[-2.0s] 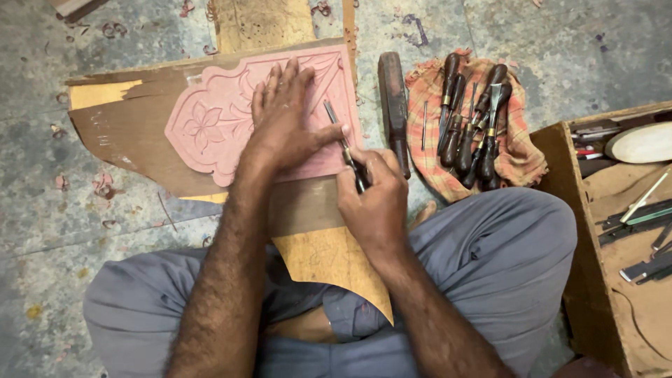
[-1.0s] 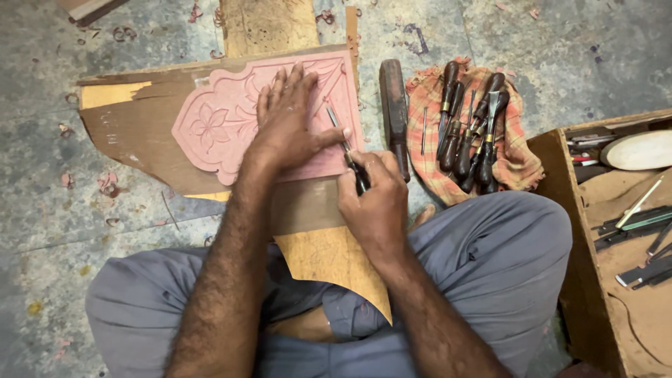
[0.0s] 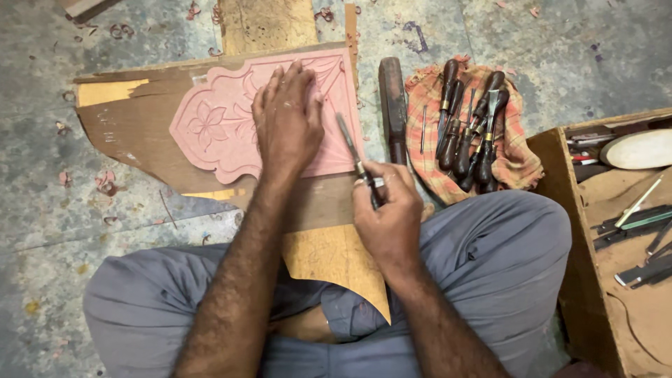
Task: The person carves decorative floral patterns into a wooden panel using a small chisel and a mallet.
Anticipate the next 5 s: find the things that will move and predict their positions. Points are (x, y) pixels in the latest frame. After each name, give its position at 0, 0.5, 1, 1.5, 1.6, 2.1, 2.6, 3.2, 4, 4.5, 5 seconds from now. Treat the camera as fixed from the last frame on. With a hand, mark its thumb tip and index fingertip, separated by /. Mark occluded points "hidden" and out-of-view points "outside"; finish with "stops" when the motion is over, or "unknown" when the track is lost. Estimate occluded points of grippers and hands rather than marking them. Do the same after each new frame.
small chisel with dark handle: (359, 166) (351, 166) (351, 164) (349, 156) (350, 163) (349, 167) (354, 160) (362, 141) (361, 160) (360, 161) (358, 151)
left hand: (325, 101)/(311, 72) (351, 143)/(313, 75) (350, 140)/(314, 79) (347, 131)/(315, 74) (347, 136)/(311, 75) (343, 146)/(305, 81) (349, 139)/(311, 78) (347, 128)/(311, 78) (349, 137)/(310, 71) (350, 137)/(313, 72) (350, 129)/(310, 70)
right hand: (363, 182)/(366, 163) (354, 185)/(357, 165) (354, 180)/(357, 161) (350, 171)/(354, 154) (353, 178)/(358, 158) (353, 183)/(355, 166) (357, 176)/(360, 158) (363, 156)/(365, 138) (375, 171)/(368, 158) (371, 173)/(364, 162) (366, 158)/(359, 148)

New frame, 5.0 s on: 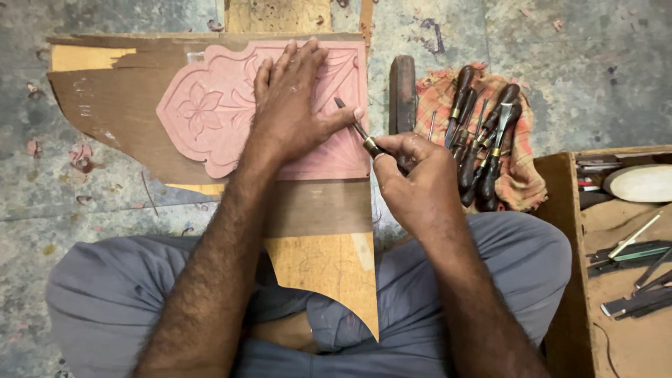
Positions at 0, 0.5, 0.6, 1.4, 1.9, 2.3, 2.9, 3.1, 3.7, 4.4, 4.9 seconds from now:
small chisel with dark handle: (370, 144) (373, 137) (375, 135) (410, 97) (373, 140) (373, 140) (375, 133) (371, 130) (368, 154) (365, 143) (364, 139)
left hand: (360, 118)/(321, 49) (359, 113)/(312, 45) (358, 112)/(313, 43) (343, 98)/(304, 39) (356, 120)/(314, 41) (358, 120)/(316, 39) (357, 114)/(314, 47) (358, 113)/(316, 46) (343, 101)/(309, 37) (354, 123)/(307, 38) (355, 117)/(308, 39)
right hand: (378, 152)/(371, 141) (386, 146)/(377, 133) (385, 144)/(377, 132) (428, 113)/(423, 94) (387, 152)/(381, 136) (383, 151)/(378, 133) (383, 144)/(379, 130) (378, 143)/(377, 126) (378, 166)/(375, 150) (378, 152)/(374, 147) (375, 147)/(373, 137)

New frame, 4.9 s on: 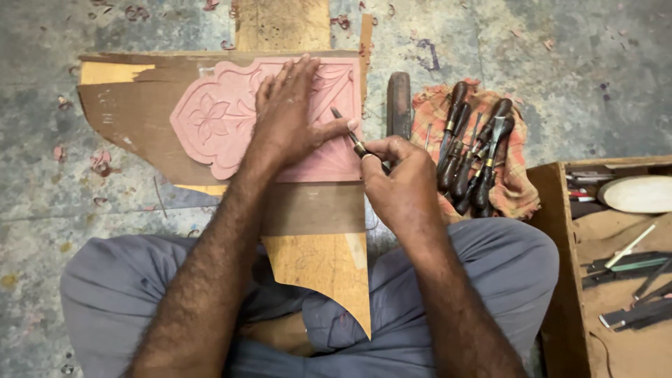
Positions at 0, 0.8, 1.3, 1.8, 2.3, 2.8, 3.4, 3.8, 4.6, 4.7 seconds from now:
small chisel with dark handle: (359, 148) (402, 108) (364, 159) (362, 153) (362, 150) (365, 146) (393, 141) (382, 142) (360, 151) (357, 149)
left hand: (353, 130)/(313, 60) (350, 120)/(315, 59) (328, 94)/(313, 61) (357, 135)/(318, 69) (352, 133)/(315, 69) (352, 128)/(316, 70) (331, 111)/(318, 76) (322, 82)/(316, 69) (350, 132)/(303, 63) (351, 131)/(305, 65)
right hand: (369, 155)/(368, 147) (405, 120)/(400, 105) (375, 171)/(371, 158) (373, 158)/(368, 153) (374, 158)/(369, 149) (374, 150)/(369, 141) (402, 153)/(402, 135) (393, 153)/(390, 140) (370, 157)/(365, 152) (365, 154)/(361, 151)

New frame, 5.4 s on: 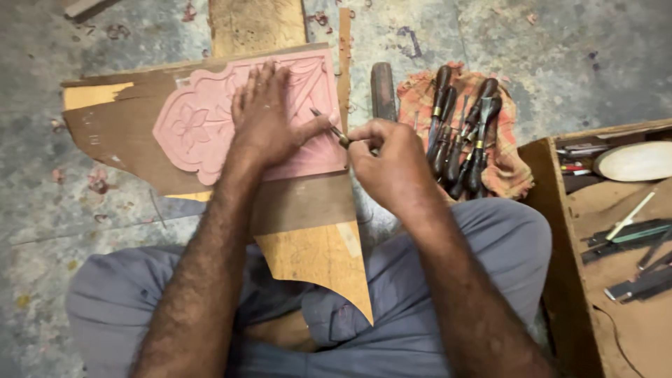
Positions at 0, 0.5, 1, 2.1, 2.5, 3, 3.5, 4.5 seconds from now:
small chisel with dark handle: (343, 140) (343, 132) (353, 127) (343, 134) (337, 126) (340, 136) (334, 128) hidden
left hand: (330, 122)/(280, 65) (332, 117)/(283, 65) (329, 121)/(281, 60) (332, 124)/(283, 60) (328, 116)/(281, 60) (328, 123)/(280, 61) (328, 121)/(285, 59) (310, 90)/(286, 69)
right hand: (357, 143)/(351, 138) (356, 139)/(352, 134) (367, 132)/(361, 123) (345, 141)/(347, 133) (341, 132)/(343, 123) (341, 147)/(346, 137) (332, 142)/(339, 128) (503, 127)/(511, 104)

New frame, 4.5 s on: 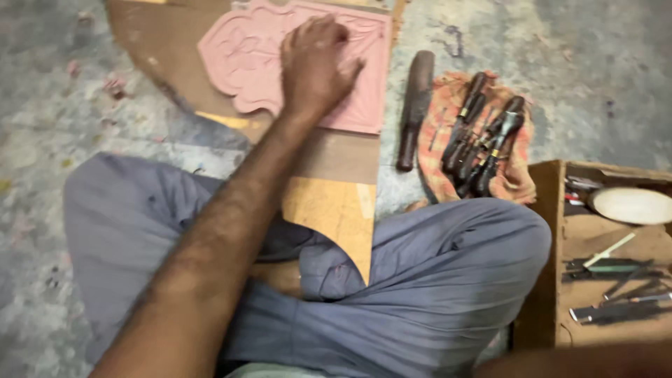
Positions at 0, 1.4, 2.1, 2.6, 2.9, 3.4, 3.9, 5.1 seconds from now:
small chisel with dark handle: hidden (494, 153) (486, 151) (466, 97) (467, 88) (472, 107) (461, 87) (559, 114)
thin wood sliver: (173, 130) (173, 130) (173, 130) (173, 130) (173, 130) (121, 53) (7, 120) (7, 120)
left hand: (360, 65)/(343, 38) (379, 230)/(386, 217) (381, 239)/(391, 222) (331, 270)/(317, 263) (188, 163)/(179, 165) (150, 82)/(157, 70) (153, 170)/(159, 162) (139, 177)/(105, 170)
right hand: (537, 142)/(550, 124) (496, 169)/(500, 156) (489, 161)/(494, 151) (474, 113)/(477, 104) (476, 110)/(476, 101) (478, 126)/(476, 132) (469, 105)/(468, 96) (538, 135)/(554, 122)

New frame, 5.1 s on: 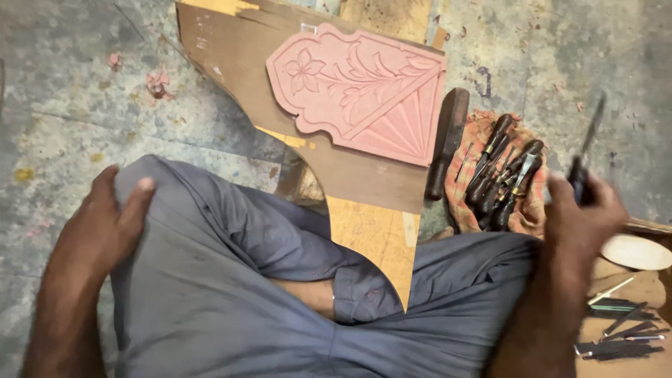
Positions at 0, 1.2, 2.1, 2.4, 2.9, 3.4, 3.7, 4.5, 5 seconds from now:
small chisel with dark handle: (580, 165) (593, 308) (588, 307) (611, 288) (572, 290) (529, 216) (470, 205) (446, 214) (443, 225)
pink carved floral panel: (362, 92) (362, 92) (353, 98) (352, 102) (314, 132) (348, 116) (352, 119) (346, 126) (361, 124)
brown and yellow plywood board: (326, 128) (326, 128) (316, 133) (318, 136) (289, 174) (326, 160) (327, 163) (320, 168) (327, 163)
left hand: (148, 181)/(106, 167) (415, 108)/(406, 50) (181, 41)/(179, 44) (193, 55)/(185, 40) (125, 141)/(127, 125) (172, 135)/(140, 121) (261, 132)/(246, 101) (281, 143)/(222, 72) (303, 121)/(270, 75)
right hand: (557, 182)/(573, 171) (573, 307)/(573, 327) (561, 311)/(571, 334) (581, 290)/(588, 313) (549, 293)/(559, 311) (505, 217)/(504, 225) (450, 212)/(455, 216) (425, 224)/(430, 228) (420, 235)/(423, 241)

